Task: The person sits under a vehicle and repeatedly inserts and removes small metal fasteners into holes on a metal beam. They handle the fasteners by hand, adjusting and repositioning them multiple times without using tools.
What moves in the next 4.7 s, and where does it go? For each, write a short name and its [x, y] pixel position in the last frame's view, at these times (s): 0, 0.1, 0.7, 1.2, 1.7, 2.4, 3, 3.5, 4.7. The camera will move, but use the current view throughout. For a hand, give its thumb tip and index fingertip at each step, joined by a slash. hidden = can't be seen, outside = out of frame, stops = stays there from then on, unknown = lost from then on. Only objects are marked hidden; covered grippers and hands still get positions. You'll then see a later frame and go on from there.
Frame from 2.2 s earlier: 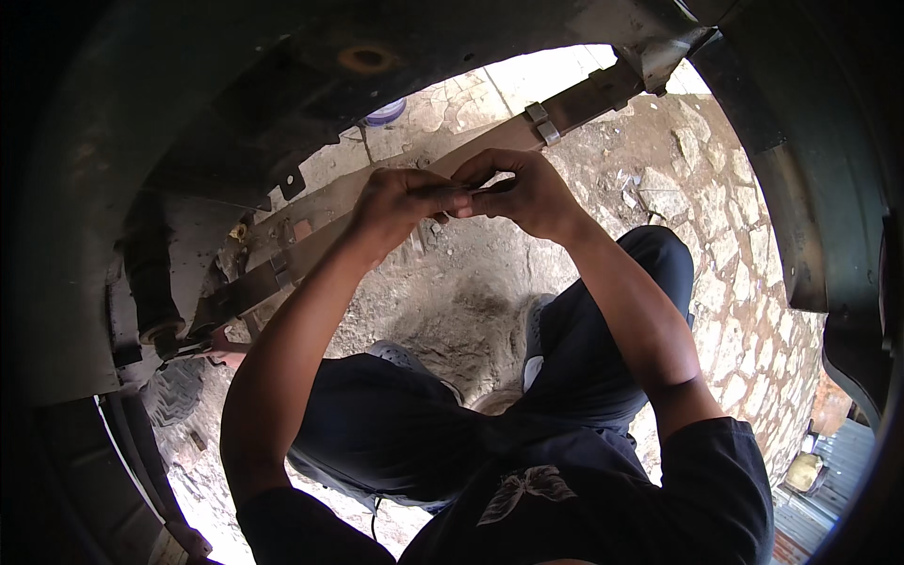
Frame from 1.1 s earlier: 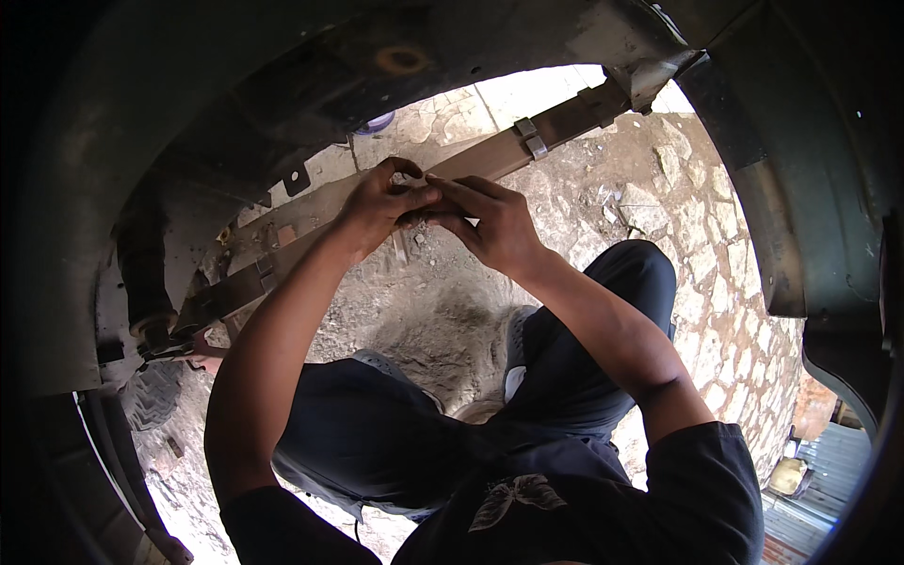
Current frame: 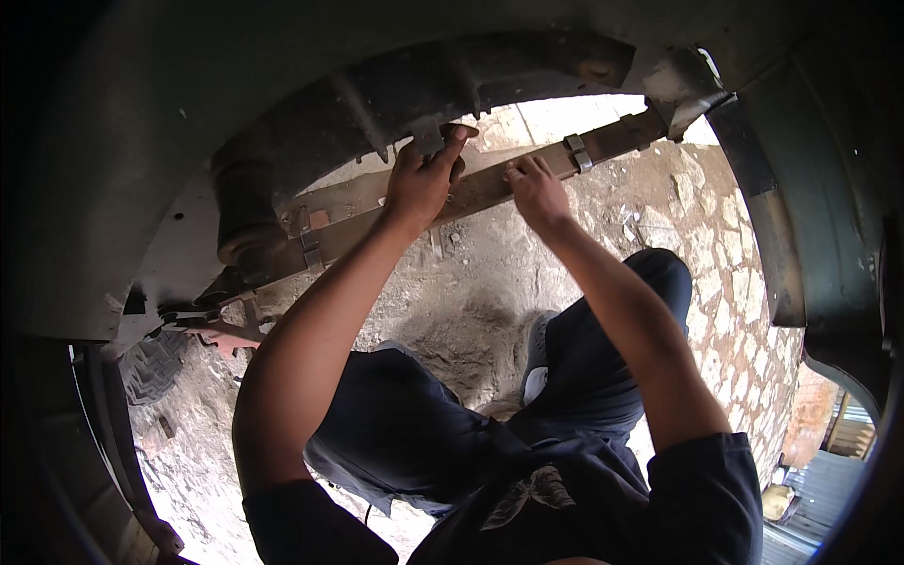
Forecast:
small reddish-brown piece of sandpaper: [511, 172] [535, 158] [524, 162] [497, 166] [475, 176] [550, 146] [512, 163] [535, 156] [531, 174]
left hand: [466, 133]/[476, 144] [463, 144]/[471, 151] [441, 220]/[435, 218] [430, 178]/[426, 180] [420, 188]/[415, 188] [436, 189]/[430, 189] [410, 179]/[405, 174] [397, 180]/[377, 161] [445, 187]/[439, 181]
right hand: [514, 172]/[516, 169] [531, 167]/[531, 161] [527, 161]/[524, 166] [504, 167]/[501, 172] [486, 172]/[488, 175] [540, 150]/[541, 159] [511, 161]/[515, 164] [529, 157]/[536, 158] [533, 186]/[528, 167]

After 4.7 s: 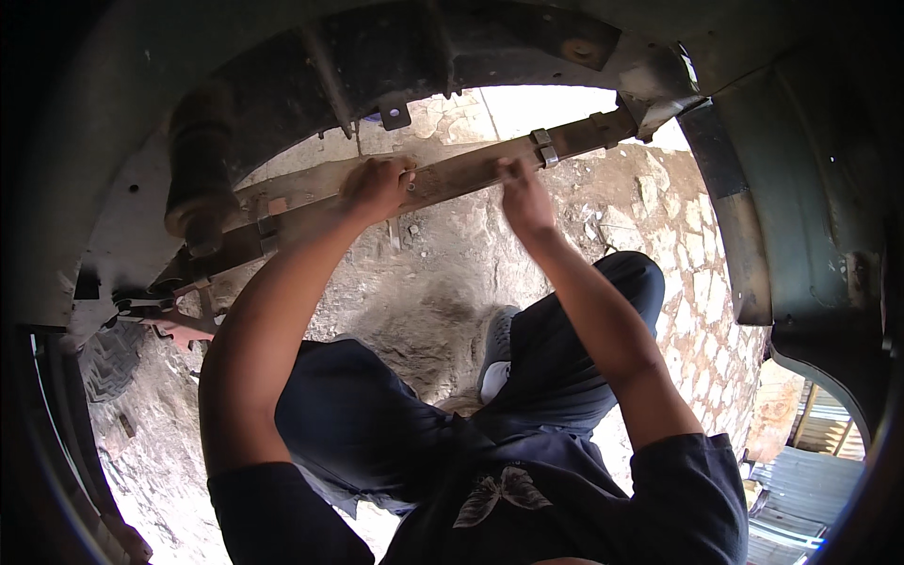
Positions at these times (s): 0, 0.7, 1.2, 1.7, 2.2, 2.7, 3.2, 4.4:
small reddish-brown piece of sandpaper: [504, 168] [489, 169] [505, 169] [520, 142] [512, 170] [448, 183] [419, 232] [417, 262]
left hand: [416, 175]/[411, 168] [412, 195]/[401, 187] [388, 198]/[378, 189] [435, 199]/[424, 195] [433, 189]/[425, 183] [436, 198]/[430, 191] [423, 261]/[404, 199] [403, 248]/[408, 238]
right hand: [506, 181]/[502, 162] [480, 180]/[486, 176] [512, 178]/[519, 172] [522, 152]/[520, 143] [514, 171]/[508, 167] [470, 181]/[457, 171] [456, 230]/[441, 218] [436, 260]/[435, 250]

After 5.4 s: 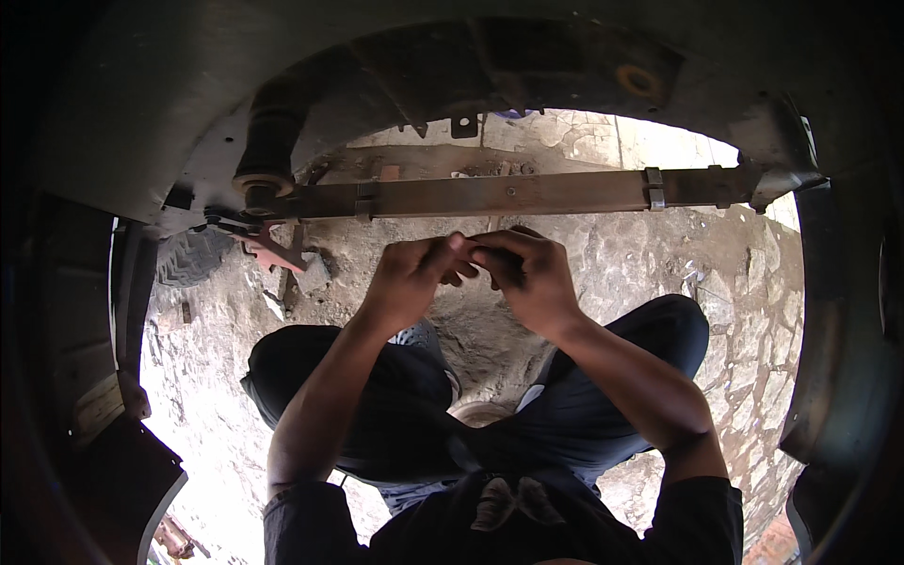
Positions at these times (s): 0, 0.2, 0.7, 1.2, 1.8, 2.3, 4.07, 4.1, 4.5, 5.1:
small reddish-brown piece of sandpaper: [466, 250] [465, 246] [496, 247] [501, 231] [502, 273] [552, 186] [548, 177] [547, 174] [544, 174] [544, 202]
left hand: [463, 244]/[463, 252] [454, 248]/[455, 229] [474, 275]/[482, 229] [463, 256]/[466, 221] [491, 280]/[489, 261] [484, 243]/[480, 219] [508, 179]/[513, 173] [507, 177]/[512, 172] [493, 174]/[504, 171] [490, 180]/[500, 174]
right hand: [480, 256]/[473, 248] [487, 245]/[479, 235] [496, 239]/[491, 218] [509, 232]/[499, 214] [505, 282]/[506, 263] [554, 192]/[543, 180] [545, 187]/[543, 180] [545, 185]/[543, 178] [544, 179]/[541, 173] [548, 199]/[542, 193]

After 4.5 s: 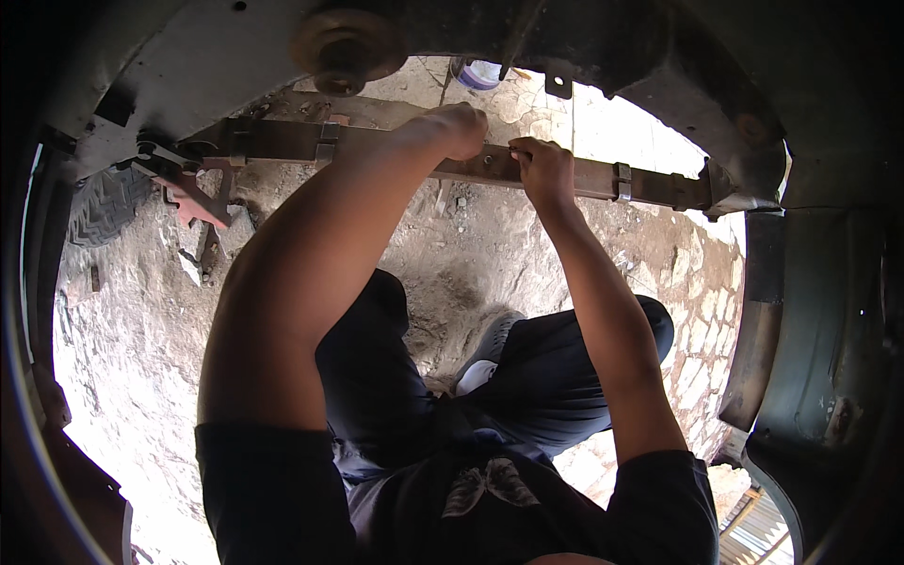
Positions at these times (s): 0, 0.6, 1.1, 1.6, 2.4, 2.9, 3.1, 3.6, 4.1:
small reddish-brown piece of sandpaper: [517, 150] [512, 176] [510, 145] [510, 180] [516, 179] [515, 172] [509, 154] [504, 176] [510, 161]
left hand: [464, 140]/[472, 139] [461, 145]/[468, 142] [462, 141]/[465, 135] [451, 131]/[452, 125] [471, 156]/[466, 147] [473, 151]/[470, 144] [458, 146]/[459, 142] [464, 146]/[460, 139] [474, 156]/[469, 147]
right hand: [516, 154]/[513, 148] [517, 175]/[510, 168] [510, 152]/[506, 145] [513, 174]/[510, 166] [515, 171]/[515, 169] [513, 165]/[514, 161] [509, 153]/[511, 151] [504, 171]/[503, 167] [507, 160]/[505, 157]

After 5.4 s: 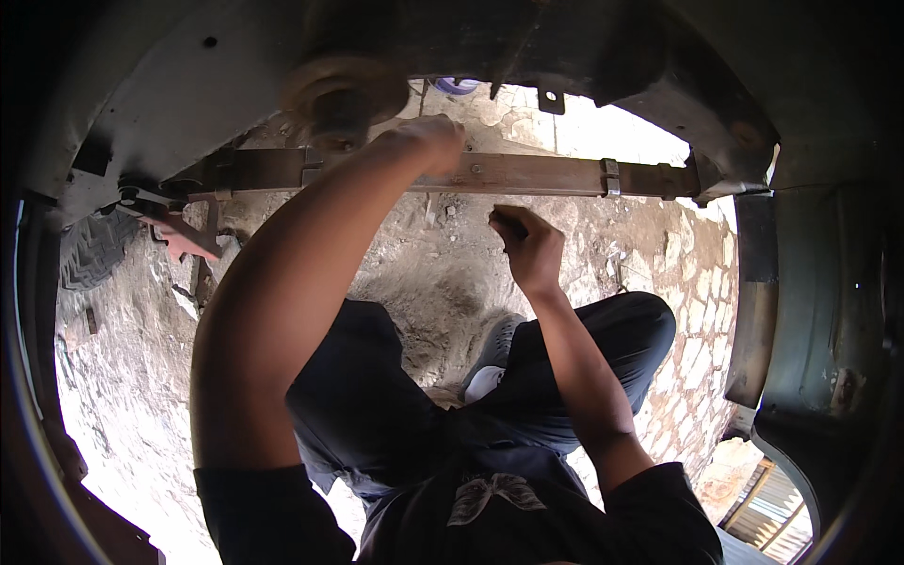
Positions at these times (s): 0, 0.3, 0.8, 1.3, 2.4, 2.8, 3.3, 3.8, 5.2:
small reddish-brown piece of sandpaper: [507, 225] [518, 224] [496, 228] [484, 258] [483, 288] [496, 280] [492, 276] [489, 257] [488, 225]
left hand: [444, 162]/[445, 155] [485, 192]/[480, 180] [499, 253]/[505, 206] [473, 243]/[470, 231] [479, 252]/[475, 248] [481, 238]/[478, 232] [491, 244]/[483, 231] [495, 239]/[481, 216] [456, 192]/[439, 193]
right hand: [498, 221]/[500, 211] [528, 213]/[516, 197] [531, 206]/[481, 196] [515, 235]/[479, 224] [510, 258]/[508, 245] [496, 262]/[498, 235] [500, 252]/[488, 227] [500, 246]/[494, 228] [486, 219]/[484, 206]

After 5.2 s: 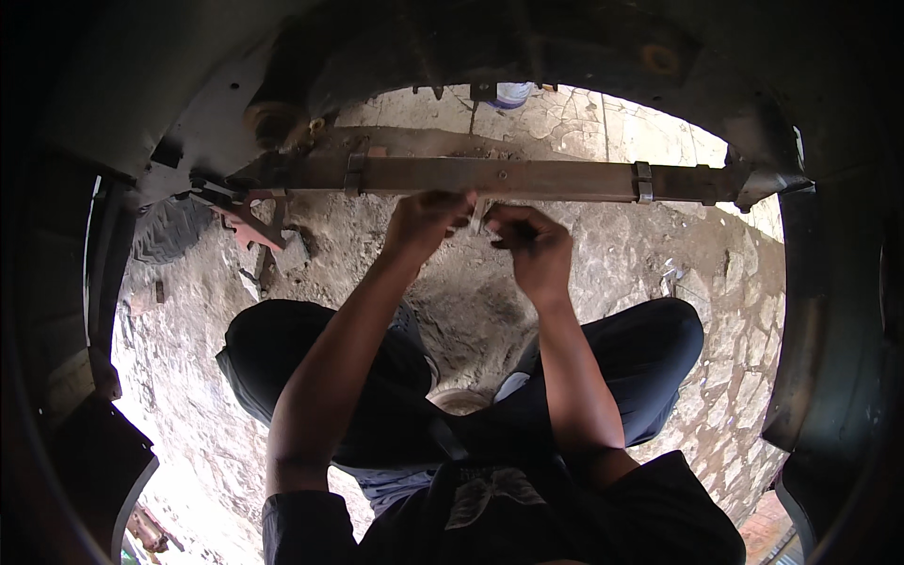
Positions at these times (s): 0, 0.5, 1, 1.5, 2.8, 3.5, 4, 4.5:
small reddish-brown piece of sandpaper: [503, 226] [545, 176] [536, 161] [545, 175] [536, 159] [540, 185] stops
left hand: [471, 195]/[463, 198] [478, 147]/[470, 149] [478, 151]/[470, 158] stops
right hand: [500, 221]/[500, 208] [534, 178]/[539, 164] [524, 168]/[535, 162] [528, 177]/[536, 161] [534, 165]/[537, 162] [536, 178]/[540, 177] stops

